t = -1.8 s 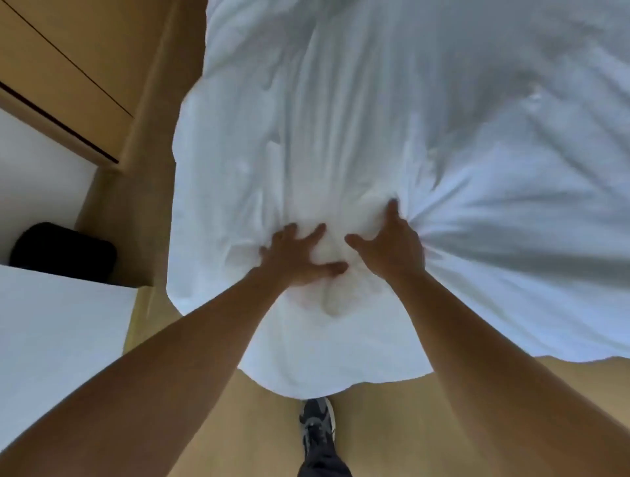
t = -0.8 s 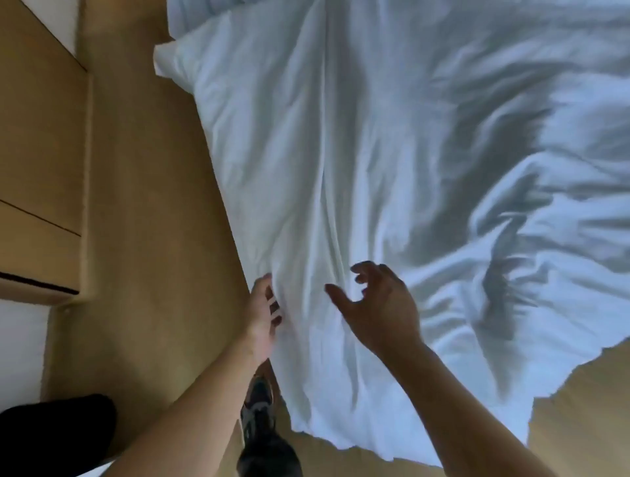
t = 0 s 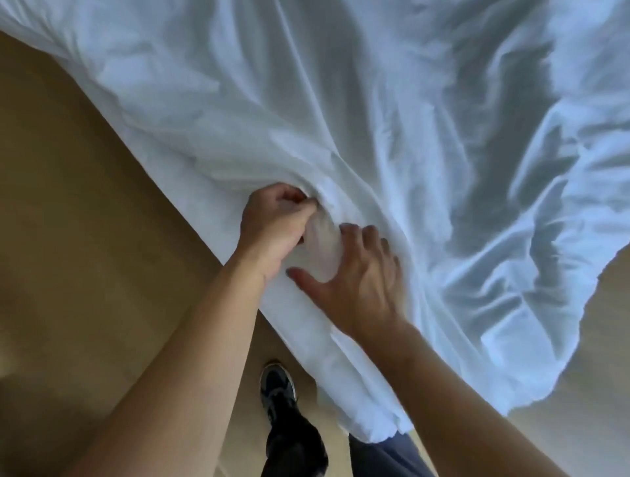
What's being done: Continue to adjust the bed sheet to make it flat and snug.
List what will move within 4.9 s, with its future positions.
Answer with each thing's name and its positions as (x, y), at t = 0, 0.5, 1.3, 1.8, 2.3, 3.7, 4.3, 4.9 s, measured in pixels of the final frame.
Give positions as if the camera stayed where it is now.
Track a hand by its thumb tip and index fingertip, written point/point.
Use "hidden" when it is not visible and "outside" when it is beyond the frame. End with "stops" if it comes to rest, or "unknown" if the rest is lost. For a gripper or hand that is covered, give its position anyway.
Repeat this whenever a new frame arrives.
white duvet in its cover: (413, 138) (408, 106) hidden hidden hidden outside outside (154, 1)
left hand: (319, 198)/(313, 202) (348, 204)/(349, 213) unknown
right hand: (304, 256)/(344, 241) (448, 168)/(435, 169) unknown

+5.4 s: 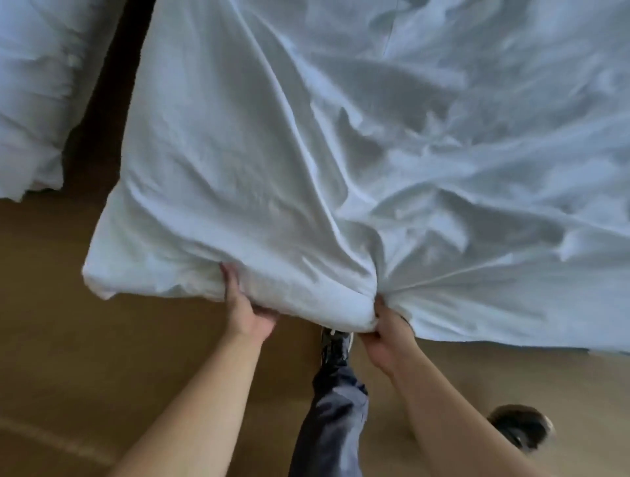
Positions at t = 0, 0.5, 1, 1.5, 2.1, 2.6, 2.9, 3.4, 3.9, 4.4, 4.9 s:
white duvet in its cover: (374, 148) (522, 160) outside outside outside outside outside outside outside outside outside
left hand: (232, 252)/(262, 252) (377, 269)/(383, 264) (599, 258)/(582, 247) outside outside outside outside outside outside (586, 302)/(552, 299) (572, 146)/(543, 140)
right hand: (371, 291)/(367, 290) (627, 288)/(575, 291) outside outside outside outside outside outside outside outside outside

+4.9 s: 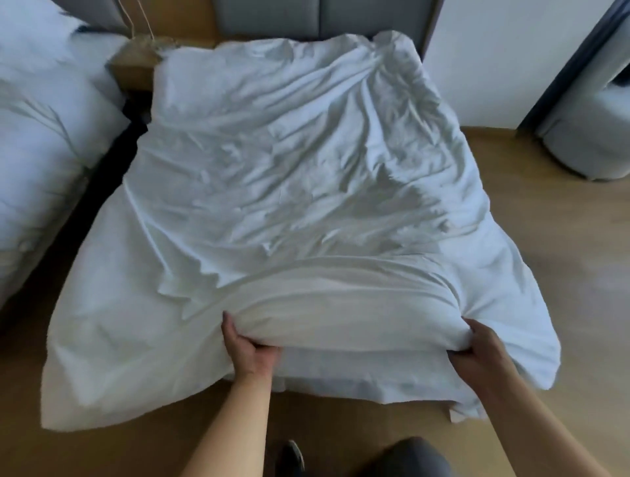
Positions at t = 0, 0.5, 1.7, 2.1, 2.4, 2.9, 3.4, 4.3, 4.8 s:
white duvet in its cover: (305, 202) (318, 136) (226, 86) (243, 33) outside outside (186, 43) (195, 82) (228, 151)
left hand: (231, 305)/(249, 296) (196, 210)/(201, 199) (75, 146)/(92, 149) unknown
right hand: (451, 330)/(445, 314) (437, 236)/(408, 237) (329, 176)/(324, 175) (334, 55)/(355, 58) unknown

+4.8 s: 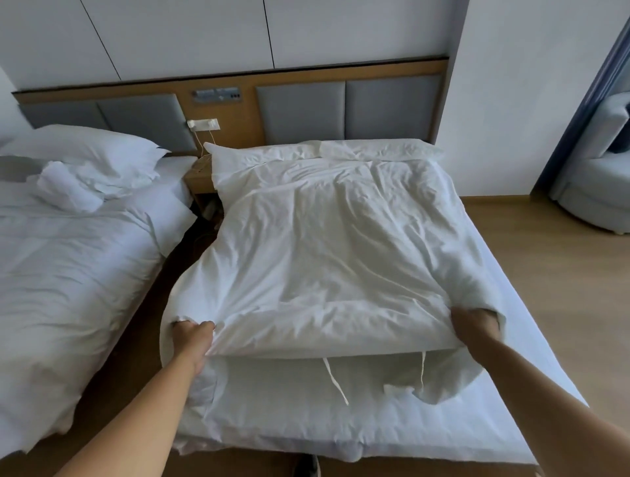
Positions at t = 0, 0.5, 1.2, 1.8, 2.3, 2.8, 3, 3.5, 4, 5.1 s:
white duvet in its cover: (335, 246) (342, 294) (436, 274) (452, 279) (455, 305) (404, 329) (356, 333) (300, 347) (261, 359) (223, 362)
left hand: (210, 329)/(203, 333) (226, 384)/(212, 392) (463, 370)/(463, 352) (597, 422)/(564, 377) (547, 420)/(544, 408) (437, 367)/(428, 352) (372, 388)/(362, 364) (251, 383)/(249, 367) (197, 370)/(193, 371) (121, 456)/(113, 459)
right hand: (455, 312)/(460, 322) (467, 374)/(484, 388) (593, 374)/(526, 372) outside (550, 397)/(569, 386) (477, 404)/(486, 386) (429, 375)/(447, 371) (258, 397)/(290, 378) (159, 401)/(205, 377) (151, 412)/(180, 383)

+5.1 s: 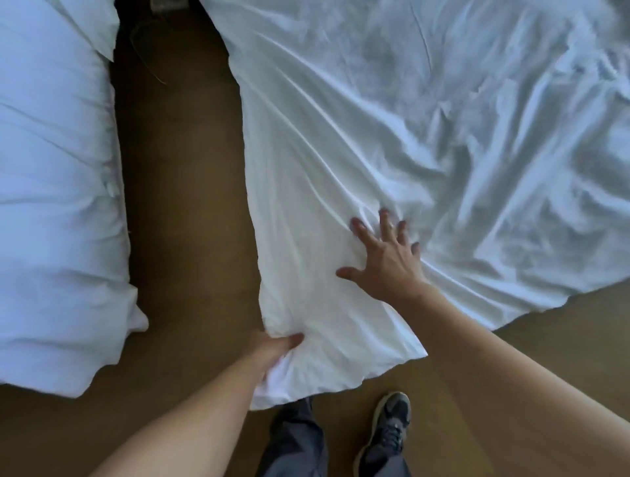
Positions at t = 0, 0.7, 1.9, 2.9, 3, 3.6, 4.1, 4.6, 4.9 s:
white duvet in its cover: (433, 157) (389, 28) outside outside outside outside outside outside outside
left hand: (313, 334)/(282, 337) (324, 119)/(306, 88) outside outside outside outside outside outside outside
right hand: (335, 269)/(356, 216) (311, 166)/(365, 133) outside outside outside outside outside outside outside

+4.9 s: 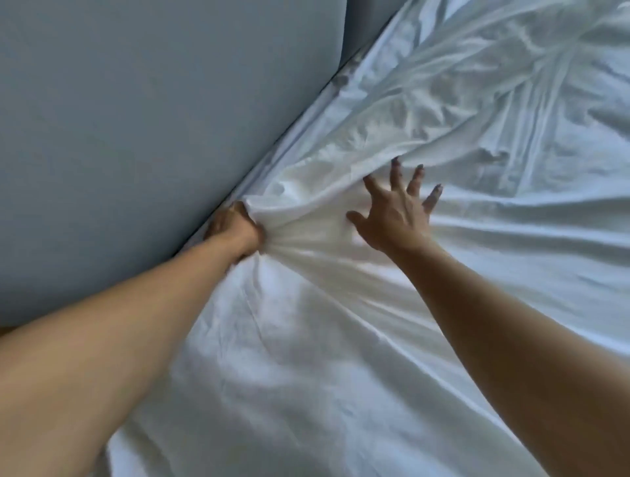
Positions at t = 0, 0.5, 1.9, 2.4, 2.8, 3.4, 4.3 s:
white duvet in its cover: (413, 285) (454, 223) (550, 80) (505, 95) (535, 177) outside outside
left hand: (261, 224)/(251, 212) (339, 139)/(330, 105) (509, 44)/(499, 24) (433, 170)/(415, 133) (435, 152)/(411, 111) (570, 431)/(527, 339) outside
right hand: (343, 210)/(365, 173) (416, 157)/(459, 129) (445, 125)/(471, 93) (445, 124)/(471, 94) (451, 130)/(479, 116) (629, 467)/outside outside

